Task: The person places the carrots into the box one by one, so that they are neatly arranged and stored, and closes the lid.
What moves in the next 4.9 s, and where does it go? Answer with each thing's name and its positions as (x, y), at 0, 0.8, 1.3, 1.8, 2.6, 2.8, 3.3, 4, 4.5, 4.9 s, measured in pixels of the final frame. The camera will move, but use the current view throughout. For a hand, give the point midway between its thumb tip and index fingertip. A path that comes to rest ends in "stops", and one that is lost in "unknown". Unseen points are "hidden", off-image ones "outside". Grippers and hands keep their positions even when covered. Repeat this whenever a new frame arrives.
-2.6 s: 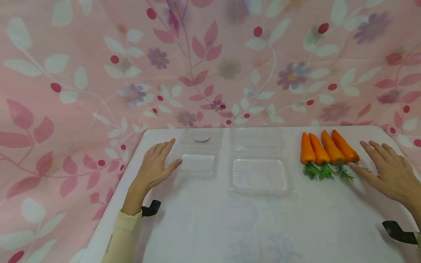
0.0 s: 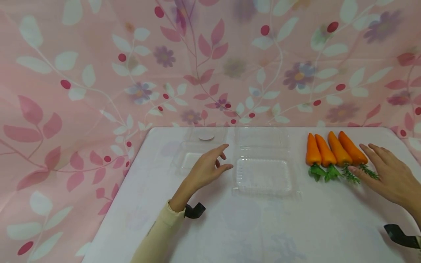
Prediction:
orange carrot with feathery leaves: (353, 150) (353, 150) (353, 150) (353, 150) (353, 150) (353, 150) (351, 149) (359, 151) (363, 152) (365, 153)
left hand: (229, 157) (231, 160) (232, 161) (235, 164) stops
right hand: (357, 157) (356, 158) (356, 158) (356, 156) (361, 150) (361, 150) (359, 154) (372, 156) (381, 160) (386, 159)

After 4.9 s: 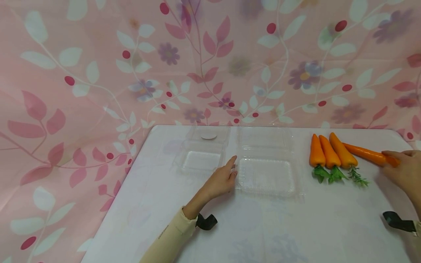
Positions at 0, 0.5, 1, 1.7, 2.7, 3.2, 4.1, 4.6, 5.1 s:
orange carrot with feathery leaves: (371, 156) (373, 160) (373, 160) (373, 160) (364, 157) (360, 155) (353, 151) (326, 149) (303, 151)

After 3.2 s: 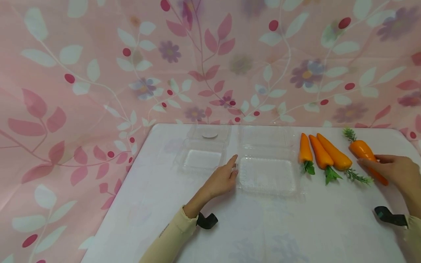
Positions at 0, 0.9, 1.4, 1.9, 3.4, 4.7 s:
orange carrot with feathery leaves: (362, 155) (355, 151) (328, 148) (305, 150) (270, 164) (267, 179)

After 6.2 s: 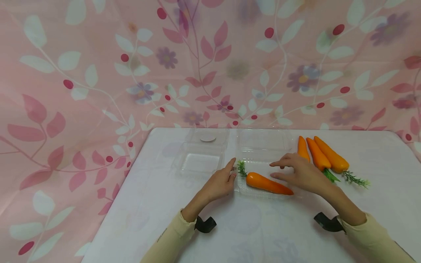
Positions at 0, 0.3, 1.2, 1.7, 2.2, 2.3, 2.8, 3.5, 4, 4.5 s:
yellow-orange carrot with feathery leaves: (332, 155) (332, 155) (332, 155) (332, 155) (332, 155) (332, 155) (329, 156) (334, 158) (342, 159) (346, 160)
right hand: (271, 174) (279, 167) (309, 158) (323, 153) (328, 153) (329, 153) (332, 155) (342, 157) (351, 159) (359, 160)

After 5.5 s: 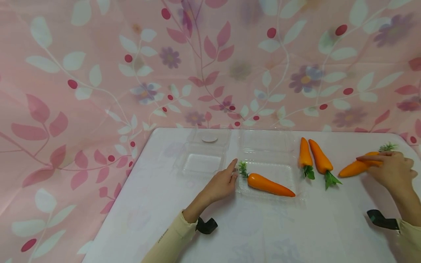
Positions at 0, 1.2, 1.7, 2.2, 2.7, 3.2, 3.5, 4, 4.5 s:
yellow-orange carrot with feathery leaves: (360, 166) (363, 167) (359, 167) (361, 169) (361, 168) (360, 165) (357, 163) (352, 160) (342, 159)
right hand: (374, 166) (376, 159) (367, 164) (364, 166) (365, 165) (364, 161) (361, 159) (357, 155) (342, 154)

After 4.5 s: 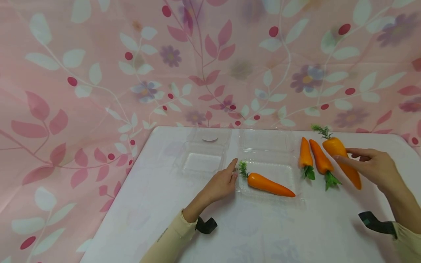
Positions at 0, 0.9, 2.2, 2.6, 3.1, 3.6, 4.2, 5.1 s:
yellow-orange carrot with feathery leaves: (343, 160) (320, 159) (290, 159) (284, 160) (278, 165) (274, 171) (271, 174) (271, 174)
right hand: (343, 155) (319, 155) (287, 156) (279, 157) (272, 163) (268, 169) (266, 173) (271, 169)

